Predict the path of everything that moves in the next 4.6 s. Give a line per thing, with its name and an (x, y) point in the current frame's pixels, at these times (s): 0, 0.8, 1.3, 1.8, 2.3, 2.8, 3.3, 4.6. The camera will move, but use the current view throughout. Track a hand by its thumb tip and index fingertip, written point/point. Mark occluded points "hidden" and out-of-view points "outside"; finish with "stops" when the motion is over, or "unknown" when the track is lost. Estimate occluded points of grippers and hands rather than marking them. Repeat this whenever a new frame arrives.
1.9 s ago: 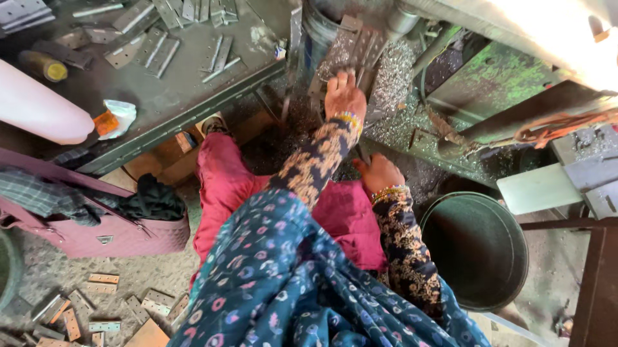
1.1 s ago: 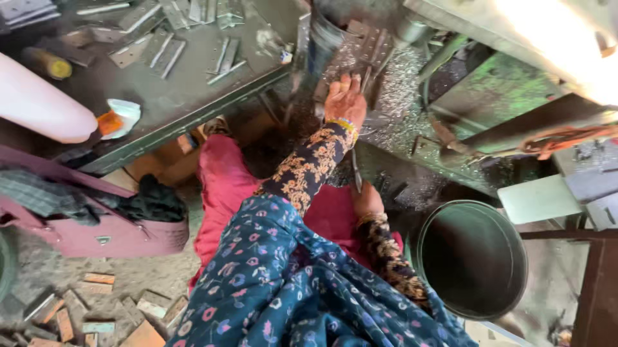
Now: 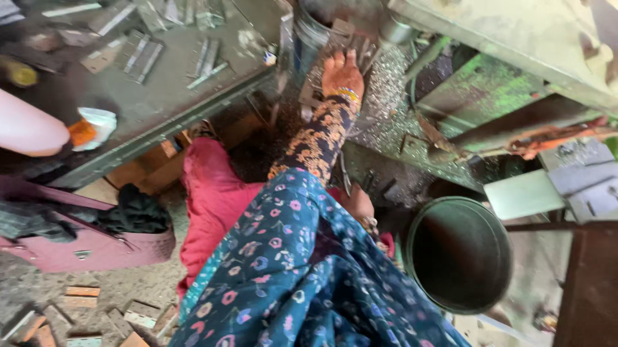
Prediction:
bent metal lever handle: (345, 175) (354, 158) (346, 167) (346, 168) (351, 165) (351, 163) (355, 163) (351, 157)
steel hinge: (360, 50) (351, 71) (350, 74) (351, 63) (355, 55) (361, 55) (367, 55) (369, 34)
steel hinge: (203, 57) (203, 57) (203, 57) (203, 57) (203, 57) (203, 57) (213, 55) (358, 67)
left hand: (353, 61)/(352, 42) (358, 90)/(354, 93) (351, 90)/(347, 81) (351, 83)/(348, 74) (349, 77)/(347, 64) (335, 68)/(330, 57) (207, 54)/(203, 54) (350, 91)/(346, 86)
right hand: (343, 184)/(354, 183) (347, 164)/(362, 157) (339, 180)/(351, 178) (346, 179)/(355, 178) (344, 180)/(356, 177) (346, 184)/(356, 185) (351, 182)/(363, 183) (351, 178)/(361, 176)

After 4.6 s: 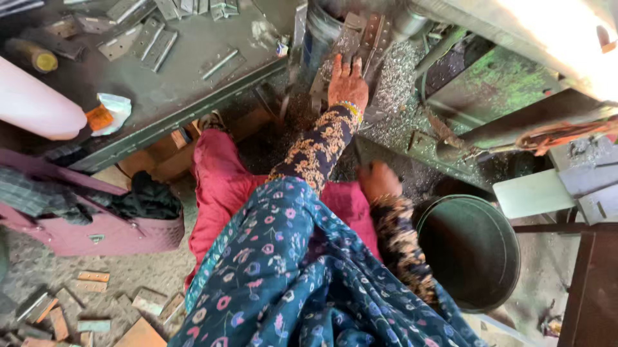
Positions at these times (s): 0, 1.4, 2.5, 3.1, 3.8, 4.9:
bent metal lever handle: (357, 154) (356, 154) (352, 165) (355, 165) (351, 166) (358, 158)
steel hinge: (367, 64) (353, 98) (360, 75) (366, 63) (363, 53) (371, 48)
left hand: (357, 88)/(354, 83) (352, 111)/(360, 103) (355, 93)/(351, 87) (362, 89)/(357, 87) (358, 71)/(353, 61) (229, 60)/(219, 42)
right hand: (357, 176)/(367, 174) (361, 151)/(373, 147) (349, 175)/(358, 182) (346, 172)/(360, 175) (342, 178)/(354, 177) (353, 178)/(365, 179)

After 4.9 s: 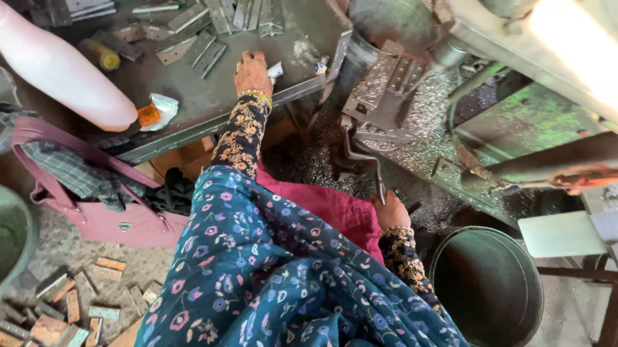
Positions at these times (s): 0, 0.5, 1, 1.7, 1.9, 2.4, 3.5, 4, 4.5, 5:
bent metal lever handle: (380, 178) (383, 187) (380, 181) (376, 185) (384, 174) (378, 192) (387, 170) (382, 179) (379, 185) (377, 188)
steel hinge: (406, 76) (406, 76) (410, 70) (411, 58) hidden hidden hidden hidden hidden hidden
steel hinge: (266, 69) (390, 101) (394, 97) (397, 85) (409, 66) (408, 73) (387, 100) (393, 95) (400, 84) (406, 77)
left hand: (268, 74)/(261, 57) (392, 122)/(388, 114) (388, 119)/(383, 114) (392, 93)/(393, 72) (393, 97)/(393, 84) (399, 87)/(398, 67) (381, 119)/(379, 112) (386, 117)/(380, 116) (389, 107)/(385, 103) (393, 98)/(388, 90)
right hand: (373, 197)/(384, 200) (375, 192)/(390, 189) (371, 194)/(384, 200) (372, 196)/(384, 199) (375, 197)/(387, 201) (372, 197)/(386, 200) (376, 181)/(391, 181) (372, 192)/(382, 195) (369, 198)/(382, 201) (369, 195)/(381, 196)

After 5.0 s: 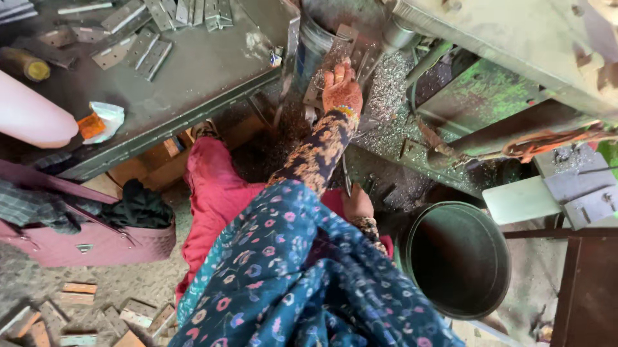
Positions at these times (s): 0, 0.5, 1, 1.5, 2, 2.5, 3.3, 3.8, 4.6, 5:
bent metal lever handle: (347, 176) (348, 181) (337, 167) (337, 167) (337, 167) (351, 168) (345, 166) (346, 172) stops
steel hinge: (363, 62) (364, 58) (360, 50) (360, 50) (360, 50) (360, 50) (360, 50) (365, 45) hidden hidden
steel hinge: (154, 59) (154, 59) (175, 56) (210, 51) (340, 138) (348, 79) (349, 82) (354, 72) (355, 67) (358, 60)
steel hinge: (141, 48) (141, 48) (163, 59) (185, 63) (209, 68) stops
left hand: (355, 84)/(349, 75) (357, 69)/(350, 47) (179, 65)/(165, 57) (212, 50)/(210, 34) (343, 146)/(342, 136) (344, 84)/(342, 78) (345, 100)/(342, 94) (351, 93)/(346, 87) (348, 87)/(346, 81) (350, 81)/(348, 72)
right hand: (343, 183)/(355, 183) (344, 188)/(352, 186) (380, 169)/(395, 164) (344, 153)/(357, 139) (344, 155)/(346, 138) (345, 181)/(356, 166) (341, 178)/(351, 188) (343, 180)/(357, 187) (340, 177)/(351, 182) (341, 182)/(351, 184)

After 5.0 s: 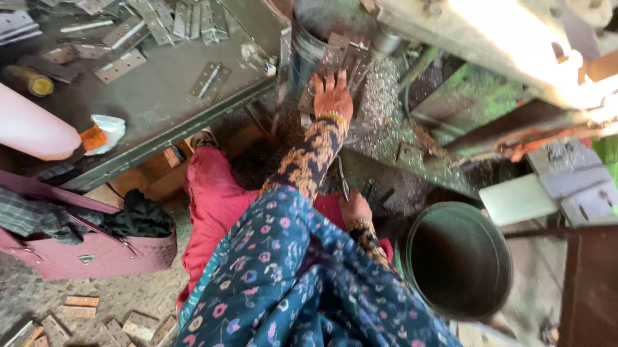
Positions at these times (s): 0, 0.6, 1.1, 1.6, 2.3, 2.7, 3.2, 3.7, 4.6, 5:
bent metal lever handle: (343, 179) (346, 175) (351, 161) (347, 166) (346, 168) (345, 169) (342, 182) (344, 183) (349, 160) (347, 168)
steel hinge: (353, 67) (353, 65) (355, 78) (339, 93) (345, 90) (350, 82) (356, 71) (357, 65) (351, 66) (351, 66)
steel hinge: (210, 81) (210, 81) (210, 81) (210, 81) (210, 81) (210, 81) (210, 81) (210, 81) (210, 67) (338, 96)
left hand: (346, 88)/(344, 80) (348, 89)/(346, 77) (360, 94)/(356, 89) (336, 116)/(332, 103) (342, 111)/(337, 106) (345, 102)/(341, 96) (348, 89)/(345, 80) (353, 80)/(349, 65) (223, 70)/(220, 57) (342, 115)/(338, 108)
right hand: (341, 189)/(351, 190) (345, 187)/(361, 181) (350, 165)/(361, 159) (341, 171)/(357, 163) (338, 186)/(352, 189) (341, 185)/(355, 190) (343, 190)/(353, 193) (339, 201)/(350, 199) (350, 171)/(366, 160) (342, 175)/(358, 167)

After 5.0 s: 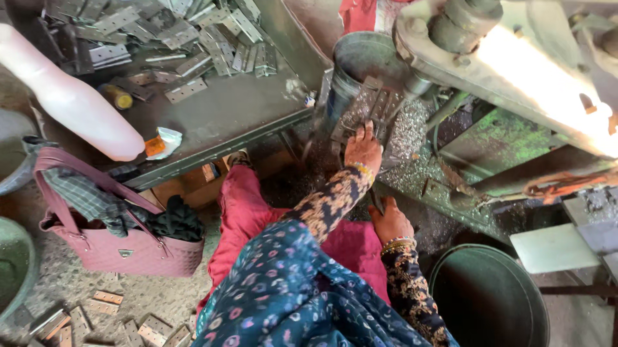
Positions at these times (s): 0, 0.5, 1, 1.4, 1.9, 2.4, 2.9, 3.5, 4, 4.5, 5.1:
bent metal lever handle: (376, 200) (370, 206) (370, 209) (367, 213) (371, 210) (374, 205) (374, 196) (376, 196) (374, 204) (372, 204) (366, 212)
steel hinge: (373, 131) (380, 125) (379, 126) (379, 125) (385, 110) (387, 108) (378, 119) (373, 123) (379, 127) (380, 117) (384, 112)
left hand: (374, 149)/(371, 143) (379, 141)/(373, 133) (373, 144)/(370, 138) (369, 142)/(368, 131) (377, 126)/(376, 118) (380, 129)/(378, 124) (373, 140)/(373, 122) (378, 143)/(373, 139) (378, 142)/(374, 133) (377, 133)/(374, 126) (379, 131)/(377, 121)
right hand: (370, 207)/(386, 201) (362, 219)/(374, 224) (367, 217)/(378, 222) (366, 222)/(378, 220) (364, 221)/(375, 219) (368, 221)/(381, 224) (384, 199)/(397, 192) (377, 202)/(388, 198) (370, 218)/(384, 214) (371, 215)/(382, 217) (362, 229)/(376, 223)

